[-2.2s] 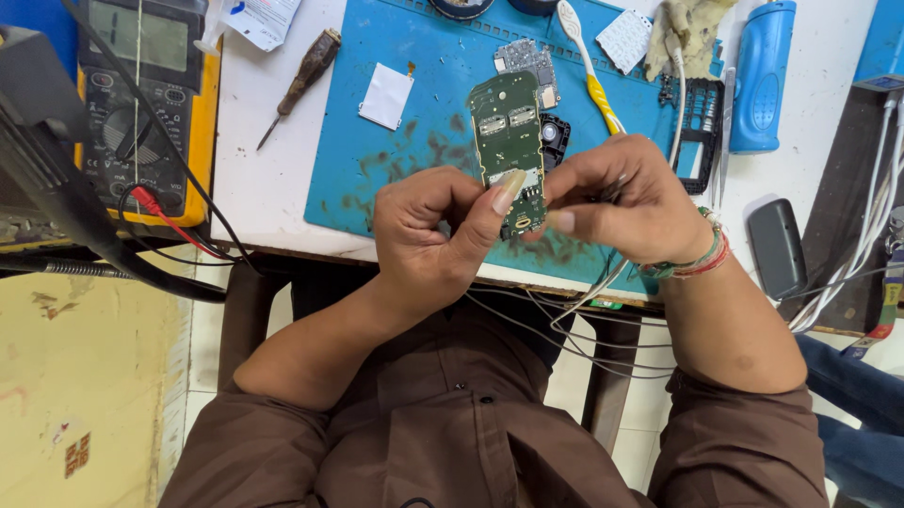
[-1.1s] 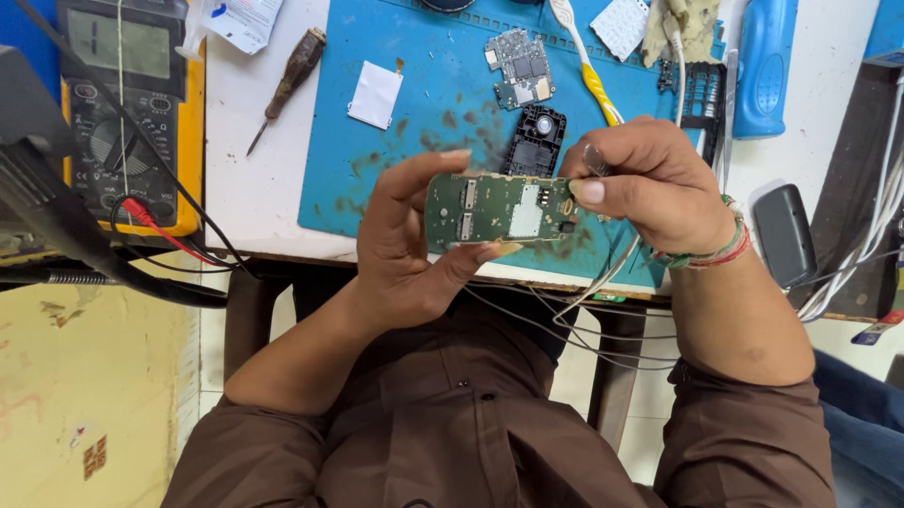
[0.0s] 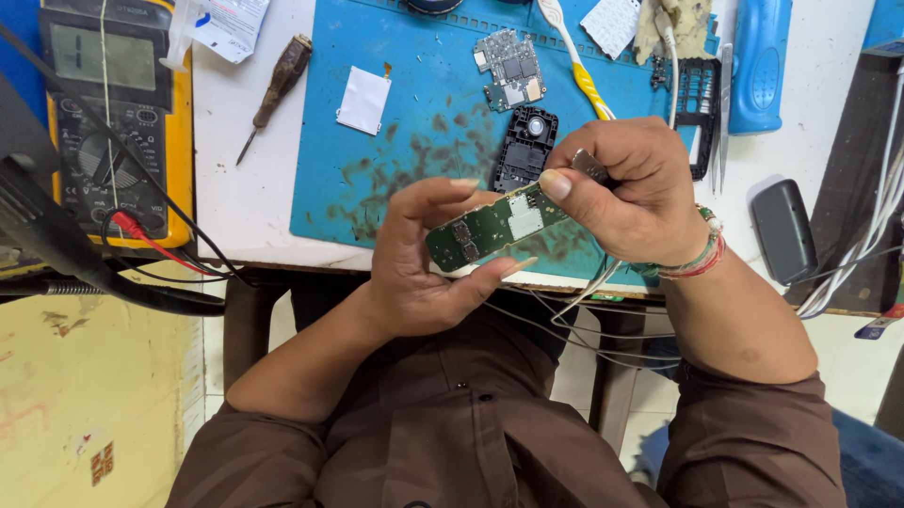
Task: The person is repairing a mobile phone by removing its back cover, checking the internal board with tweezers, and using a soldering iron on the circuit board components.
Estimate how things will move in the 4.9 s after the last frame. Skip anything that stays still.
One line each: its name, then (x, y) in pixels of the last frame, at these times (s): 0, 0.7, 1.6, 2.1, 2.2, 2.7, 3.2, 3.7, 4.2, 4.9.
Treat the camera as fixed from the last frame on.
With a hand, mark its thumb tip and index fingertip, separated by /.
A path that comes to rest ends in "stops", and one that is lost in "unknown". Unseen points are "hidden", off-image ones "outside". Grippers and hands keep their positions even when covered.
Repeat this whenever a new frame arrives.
green phone circuit board: (501, 223) (497, 231) (464, 197) (480, 223) (479, 219) stops
curved metal tweezers: (590, 167) (577, 113) (668, 107) (724, 67) (737, 58) (712, 37) (583, 204) (585, 215) (583, 217) (590, 223)
white charging cable: (672, 106) (672, 106) (672, 106) (672, 106) (672, 106) (659, 180) (602, 295) (581, 283) (579, 289) (588, 303)
left hand: (506, 265)/(465, 190) (496, 274)/(467, 201) (476, 231)/(448, 178) (478, 252)/(480, 194) (476, 252)/(478, 191) (478, 245)/(476, 190) stops
right hand: (554, 179)/(562, 192) (534, 135)/(540, 130) (636, 139)/(663, 115) (692, 83)/(714, 86) (701, 78)/(731, 86) (689, 62)/(686, 36) (572, 215)/(561, 194) (577, 220)/(567, 196) (570, 215)/(566, 196) (571, 221)/(571, 208)

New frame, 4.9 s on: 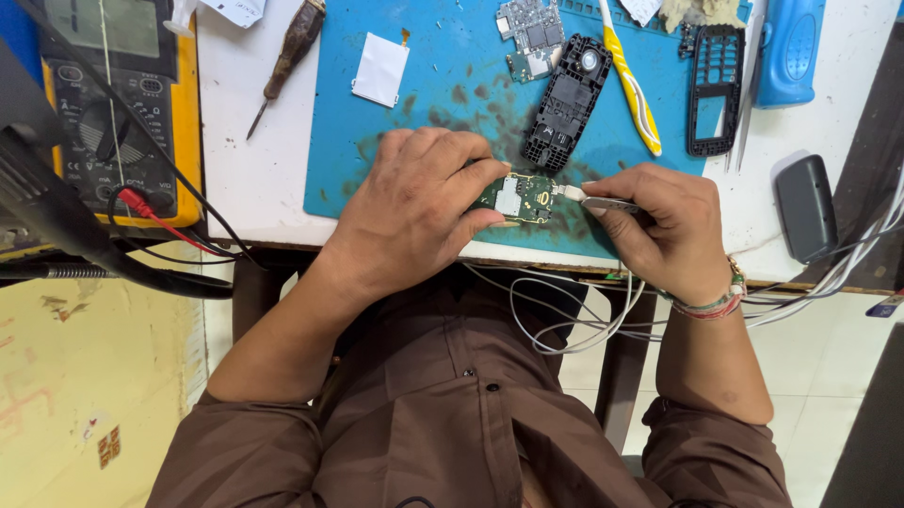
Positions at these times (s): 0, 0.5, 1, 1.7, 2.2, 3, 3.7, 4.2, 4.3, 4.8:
green phone circuit board: (501, 195) (501, 196) (499, 197) (493, 191) (479, 180) stops
curved metal tweezers: (614, 206) (605, 202) (589, 202) (596, 202) stops
left hand: (500, 227)/(503, 166) (499, 225)/(502, 167) (498, 225)/(502, 170) (488, 216)/(502, 156) (541, 276)/(528, 173) (547, 274)/(516, 181) (544, 271)/(517, 180) (547, 266)/(526, 174) stops
right hand: (593, 203)/(595, 189) (589, 202)/(587, 186) (583, 195)/(575, 186) (573, 210)/(580, 186) (575, 212)/(588, 202) stops

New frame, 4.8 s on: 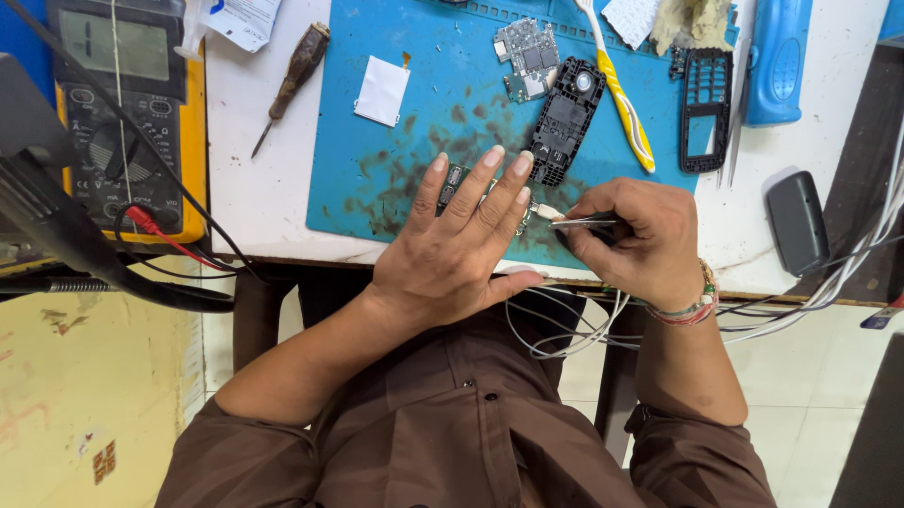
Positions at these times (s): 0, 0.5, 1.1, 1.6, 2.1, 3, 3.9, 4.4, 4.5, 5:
curved metal tweezers: (588, 222) (590, 224) (593, 227) (646, 153) (731, 14) (671, 94) (687, 100) (676, 100) (691, 95) (656, 81)
white charging cable: (617, 301) (620, 302) (624, 305) (621, 260) stops
black phone back housing: (564, 121) (564, 121) (564, 121) (564, 121) (564, 121) (564, 121) (647, 105) (619, 70) (619, 70) (665, 68)
black phone front frame: (705, 110) (705, 110) (705, 110) (705, 110) (705, 110) (705, 110) (642, 118) (617, 121) (632, 115) hidden
right hand: (569, 228)/(580, 217) (571, 228)/(583, 215) (577, 231)/(587, 218) (637, 155)/(640, 150) (717, 31)/(698, 25) (642, 94)/(643, 93) (646, 118)/(670, 85) (640, 112)/(648, 115) (654, 88)/(669, 110) (629, 95)/(669, 65)

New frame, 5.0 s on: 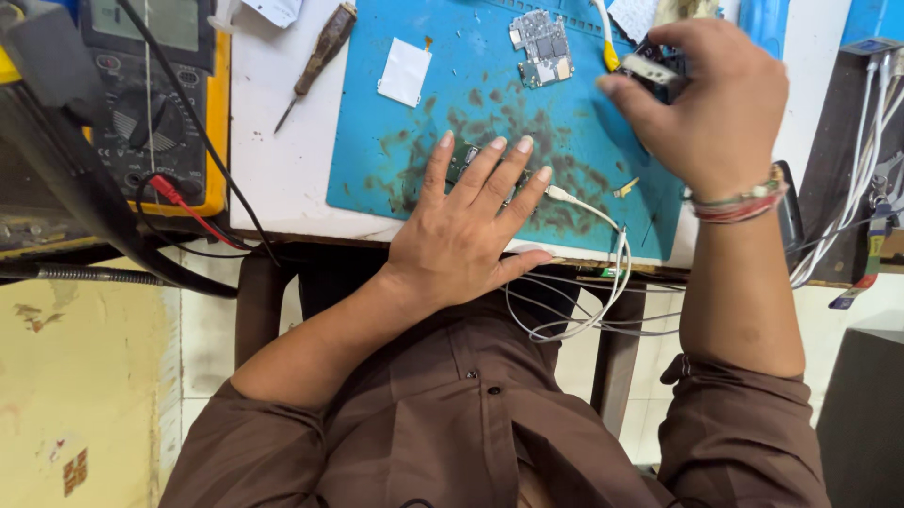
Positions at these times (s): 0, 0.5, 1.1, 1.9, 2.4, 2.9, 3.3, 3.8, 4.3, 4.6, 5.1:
green phone circuit board: (492, 174) (505, 182) (507, 186) (531, 188) (536, 188) (524, 183) (504, 185) stops
curved metal tweezers: (654, 72) (675, 74) (586, 76) (575, 177) (578, 177) (594, 141) (549, 251) (537, 250) stops
black phone back housing: (664, 59) (677, 63) (693, 68) stops
black phone battery: hidden (620, 74) (489, 169) (505, 177) stops
left hand: (547, 259)/(540, 171) (524, 231)/(494, 162) (473, 203)/(507, 129) (509, 207)/(515, 156) (515, 207)/(522, 156) (514, 205)/(517, 159) (509, 209)/(508, 164) stops
right hand: (630, 85)/(665, 59) (616, 73)/(625, 43) (571, 91)/(583, 77) (552, 215)/(574, 142) (551, 215)/(577, 140) (572, 157)/(579, 145) (574, 246)/(554, 214) (563, 239)/(547, 212) stops

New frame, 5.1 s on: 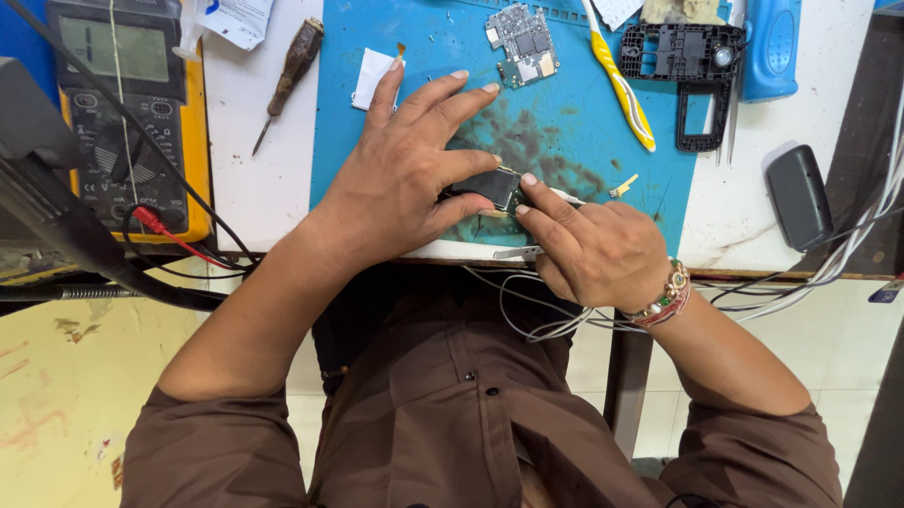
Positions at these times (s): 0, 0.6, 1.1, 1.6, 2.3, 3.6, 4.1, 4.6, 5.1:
green phone circuit board: (486, 189) (487, 189) (486, 189) (486, 189) (486, 187) (499, 189) (492, 175) (484, 165) (482, 161)
curved metal tweezers: (524, 253) (523, 253) (523, 254) (523, 254) (521, 251) (674, 201) (701, 194) (714, 193) (711, 193)
right hand: (549, 241)/(529, 208) (548, 241)/(531, 211) (548, 243)/(530, 210) (546, 244)/(528, 212) (543, 242)/(529, 210) (628, 190)/(658, 181) (661, 182)/(677, 185) (672, 179)/(685, 180) (671, 184)/(687, 176)

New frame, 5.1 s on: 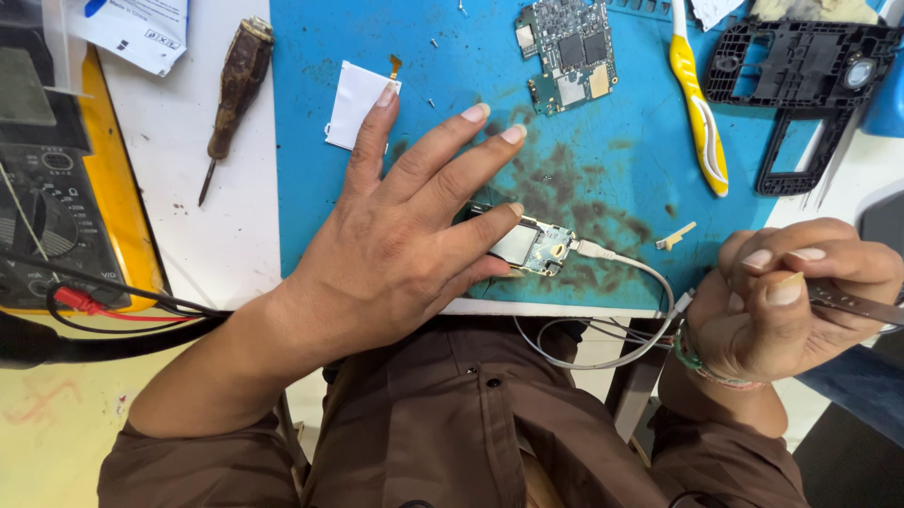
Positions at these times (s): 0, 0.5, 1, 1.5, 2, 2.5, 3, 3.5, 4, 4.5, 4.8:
green phone circuit board: (517, 240) (554, 244) (571, 281) (543, 358) stops
curved metal tweezers: (840, 301) (870, 312) (846, 306) outside (851, 300) (841, 301) (777, 342) (645, 381) (633, 384) (658, 377) (695, 320)
black phone battery: (506, 238) (534, 241) (542, 274) (463, 259) (472, 239) stops
clear flux syringe: (65, 45) (65, 45) (65, 45) (65, 45) (65, 45) (276, 183) (442, 292) (458, 314) (458, 320) (436, 301) (291, 217)
left hand: (510, 279)/(509, 219) (524, 277)/(526, 212) (515, 286)/(517, 228) (466, 226)/(436, 170) (439, 172)/(443, 128) outside (425, 320)/(426, 289) (426, 324)/(430, 319) (431, 331)/(432, 327) (405, 315)/(404, 304) (298, 262)/(256, 243)
right hand: (781, 271)/(807, 259) (810, 281)/(820, 268) (803, 281)/(801, 266) outside/(806, 279) (881, 300)/(799, 250) (857, 297)/(789, 248) (722, 329)/(753, 291) (598, 357)/(633, 360) (589, 365)/(616, 372) (618, 349)/(643, 354) (659, 301)/(690, 298)

